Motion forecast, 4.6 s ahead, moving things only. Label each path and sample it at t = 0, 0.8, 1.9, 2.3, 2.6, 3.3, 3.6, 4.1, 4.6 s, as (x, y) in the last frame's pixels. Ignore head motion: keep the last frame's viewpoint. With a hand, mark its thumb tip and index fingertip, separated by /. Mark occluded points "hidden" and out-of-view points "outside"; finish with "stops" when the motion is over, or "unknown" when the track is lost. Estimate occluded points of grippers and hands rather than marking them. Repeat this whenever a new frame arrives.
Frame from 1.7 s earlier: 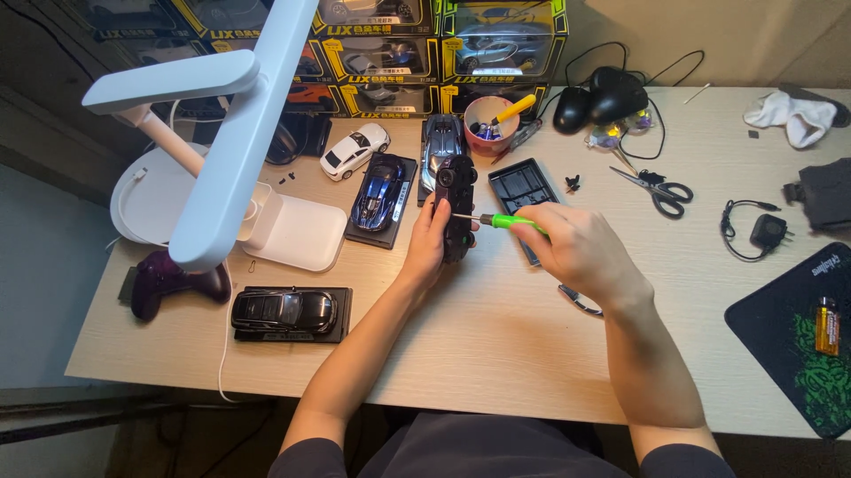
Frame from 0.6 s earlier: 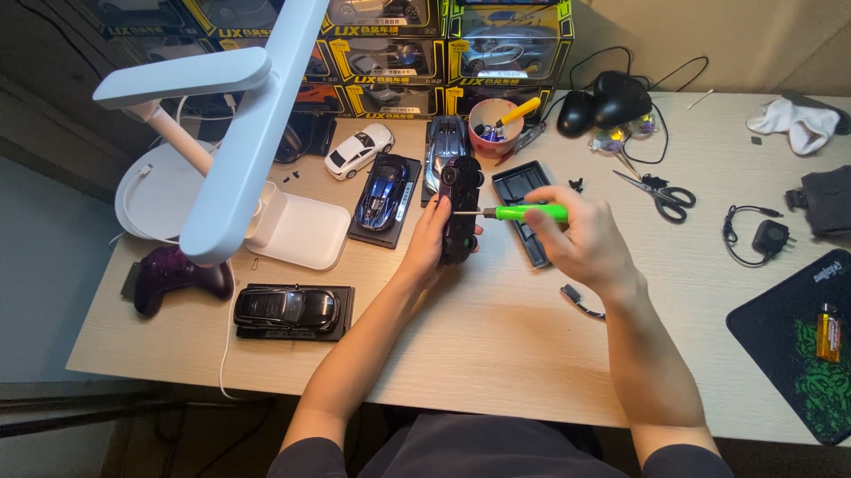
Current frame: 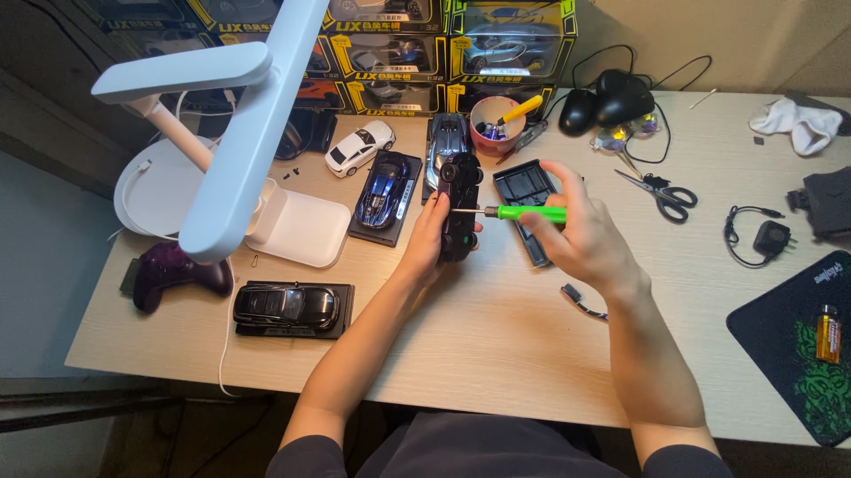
green-handled screwdriver: (508, 212) (506, 213) (506, 244) (496, 249) (496, 240) (513, 235) (517, 234) (516, 235) (526, 249)
purple model car body: (447, 206) (446, 205) (441, 197) (474, 207) (472, 208) (470, 214) (472, 213) (450, 202) (444, 206)
black model car chassis with wires: (463, 207) (462, 206) (456, 197) (484, 222) (483, 222) (475, 231) (477, 230) (462, 239) (462, 256)
black model car interior insert: hidden hidden hidden hidden hidden hidden hidden (465, 229) (463, 247)
left hand: (447, 196)/(460, 188) (445, 194)/(458, 189) (454, 202)/(437, 168) (487, 231)/(464, 185) (486, 229)/(459, 187) (478, 234)/(462, 200) (478, 231)/(464, 201) (458, 216)/(445, 188) (454, 218)/(434, 188)
right hand: (529, 207)/(542, 165) (526, 222)/(541, 171) (501, 201)/(480, 199) (497, 207)/(477, 206) (500, 203)/(483, 207) (478, 214)/(487, 212) (480, 214)/(490, 214) (473, 224)/(476, 209) (477, 262)/(479, 218)

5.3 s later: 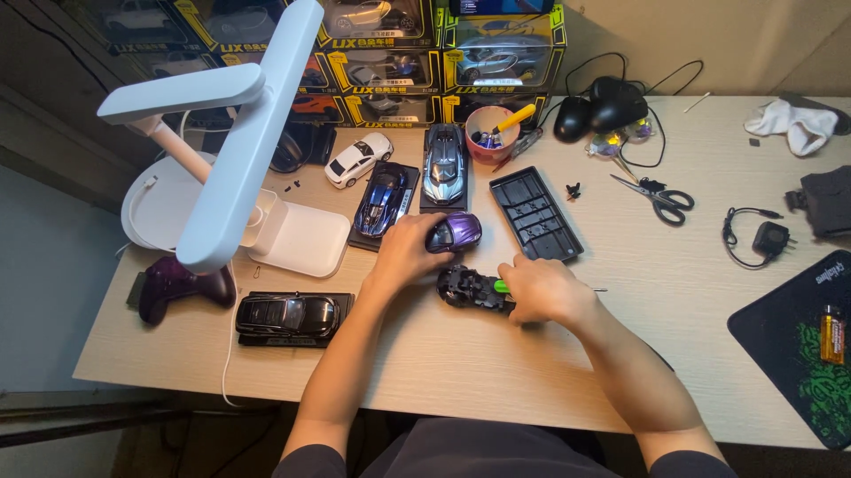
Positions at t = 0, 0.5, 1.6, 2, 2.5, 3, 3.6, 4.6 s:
green-handled screwdriver: (539, 288) (536, 273) (549, 294) (513, 285) (512, 283) (513, 282) (625, 245) (631, 271)
black model car chassis with wires: (479, 295) (478, 282) (494, 300) (475, 304) (472, 302) (473, 303) (498, 297) (491, 285)
black model car interior insert: (477, 287) (477, 275) (495, 294) (479, 298) (476, 296) (477, 297) (608, 263) (633, 244)
left hand: (448, 257)/(444, 217) (452, 254)/(441, 215) (483, 329)/(479, 276) (486, 319)/(478, 275) (487, 323)/(478, 279) (486, 322)/(479, 279) (479, 327)/(472, 277) (484, 312)/(471, 269)
right hand: (518, 323)/(512, 284) (525, 312)/(510, 264) (527, 319)/(524, 283) (493, 308)/(485, 278) (490, 307)/(491, 281) (492, 309)/(489, 281) (587, 258)/(600, 239) (603, 273)/(597, 250)

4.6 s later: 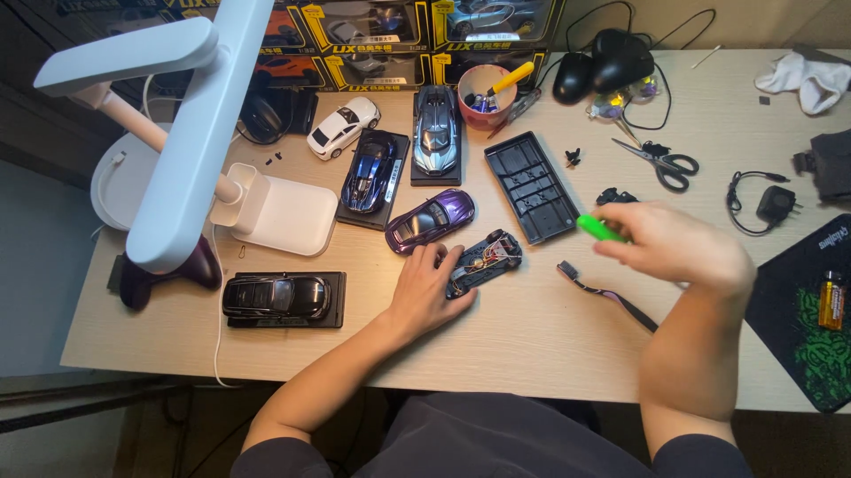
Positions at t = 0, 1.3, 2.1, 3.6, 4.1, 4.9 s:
green-handled screwdriver: (625, 246) (544, 297) (529, 284) (508, 273) stops
black model car chassis with wires: (481, 263) (470, 279) (452, 261) (442, 233) (450, 243) (453, 252)
purple and black toothbrush: (610, 295) (610, 295) (610, 295) (606, 301) (526, 258) (515, 257)
left hand: (475, 290)/(460, 247) (463, 314)/(457, 270) (458, 267)/(452, 245) (407, 231)/(427, 208) (441, 246)/(437, 212) (446, 252)/(452, 221)
right hand: (596, 249)/(591, 225) (520, 277)/(531, 265) (507, 262)/(518, 252) (590, 297)/(592, 292) (519, 234)/(498, 219) (509, 241)/(482, 234)

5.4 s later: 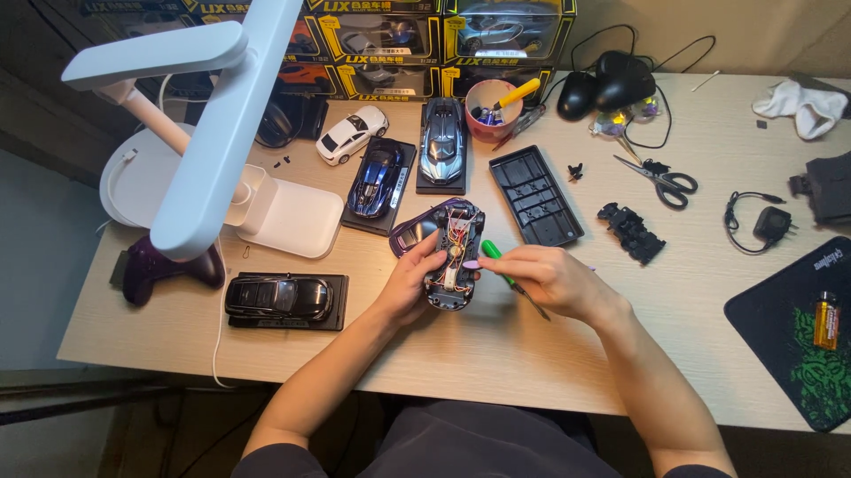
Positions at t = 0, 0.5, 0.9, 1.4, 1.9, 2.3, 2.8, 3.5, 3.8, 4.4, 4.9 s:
black model car chassis with wires: (456, 256) (456, 256) (458, 261) (463, 261) (471, 272) (473, 271) (473, 271) (453, 245) (455, 247) (449, 240) (441, 231)
purple and black toothbrush: (527, 268) (526, 267) (529, 265) (535, 256) (518, 266) (511, 287) (515, 267) (527, 266) (530, 261) (528, 269) (513, 277)
left hand: (449, 257)/(456, 227) (449, 255)/(453, 225) (453, 260)/(459, 226) (454, 267)/(462, 224) (465, 310)/(468, 238) (465, 311)/(468, 237) (461, 313)/(464, 240) (449, 280)/(440, 213) (456, 286)/(447, 218) (454, 286)/(438, 209) (453, 278)/(425, 201)
right hand: (504, 268)/(483, 266) (505, 266)/(480, 263) (508, 263)/(486, 263) (524, 259)/(494, 233) (509, 270)/(490, 256) (505, 289)/(483, 285) (509, 272)/(490, 263) (517, 269)/(503, 263) (523, 264)/(506, 256) (527, 274)/(507, 253) (513, 283)/(495, 281)

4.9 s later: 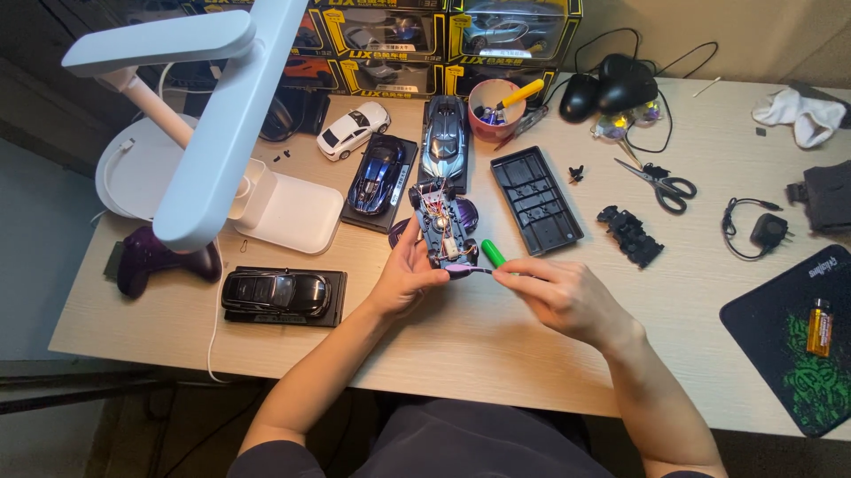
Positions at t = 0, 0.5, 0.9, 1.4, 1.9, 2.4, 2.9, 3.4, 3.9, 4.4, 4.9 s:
black model car chassis with wires: (443, 230) (445, 230) (449, 234) (448, 233) (449, 233) (451, 235) (451, 238) (476, 269) (478, 281) (481, 290) (485, 297)
purple and black toothbrush: (516, 278) (526, 267) (519, 276) (523, 275) (518, 279) (523, 279) (538, 273) (548, 238) (554, 239) (587, 223) (552, 246)
left hand: (454, 278)/(427, 199) (454, 280)/(429, 199) (455, 286)/(435, 205) (454, 284)/(434, 207) (456, 283)/(435, 206) (457, 287)/(436, 206) (454, 289)/(437, 207) (457, 324)/(462, 234) (452, 330)/(473, 247) (452, 337)/(479, 258) (454, 342)/(484, 263)
right hand: (514, 283)/(496, 280) (527, 272)/(511, 273) (517, 283)/(504, 281) (522, 280)/(509, 280) (516, 288)/(503, 287) (520, 286)/(506, 283) (537, 277)/(524, 276) (539, 247)/(533, 230) (556, 246)/(542, 232) (569, 233)/(558, 220) (521, 254)/(522, 251)

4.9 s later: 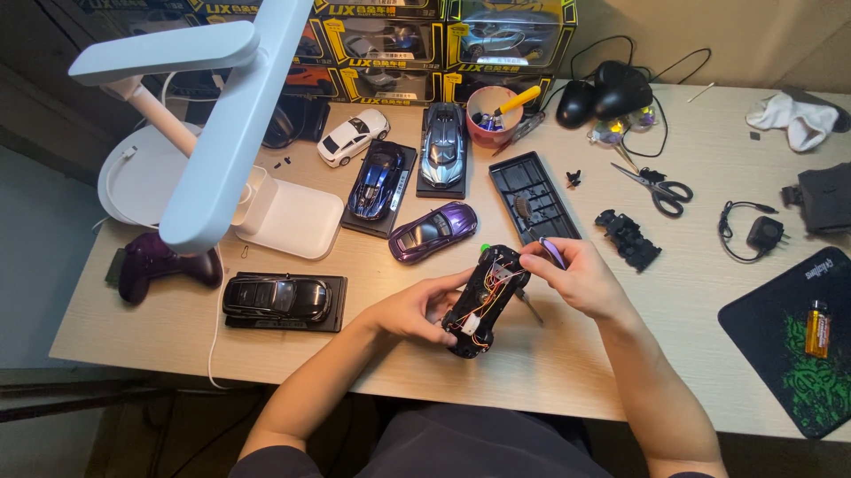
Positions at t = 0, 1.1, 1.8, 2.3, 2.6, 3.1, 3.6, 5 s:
black model car chassis with wires: (484, 300) (481, 290) (447, 237) (456, 246) (457, 246) (459, 251) (460, 253) (466, 277)
purple and black toothbrush: (551, 250) (545, 246) (534, 248) (533, 256) (534, 252) (536, 254) (537, 254) (580, 285)
left hand: (454, 346)/(483, 267) (452, 338)/(476, 258) (451, 280)/(438, 214) (454, 294)/(446, 221) (452, 293)/(446, 220) (451, 299)/(447, 224) (454, 302)/(451, 226) (475, 329)/(456, 261)
right hand: (520, 257)/(520, 254) (540, 252)/(528, 242) (526, 254)/(520, 240) (525, 260)/(522, 255) (526, 256)/(520, 247) (528, 259)/(523, 254) (528, 259)/(524, 250) (551, 281)/(554, 278)

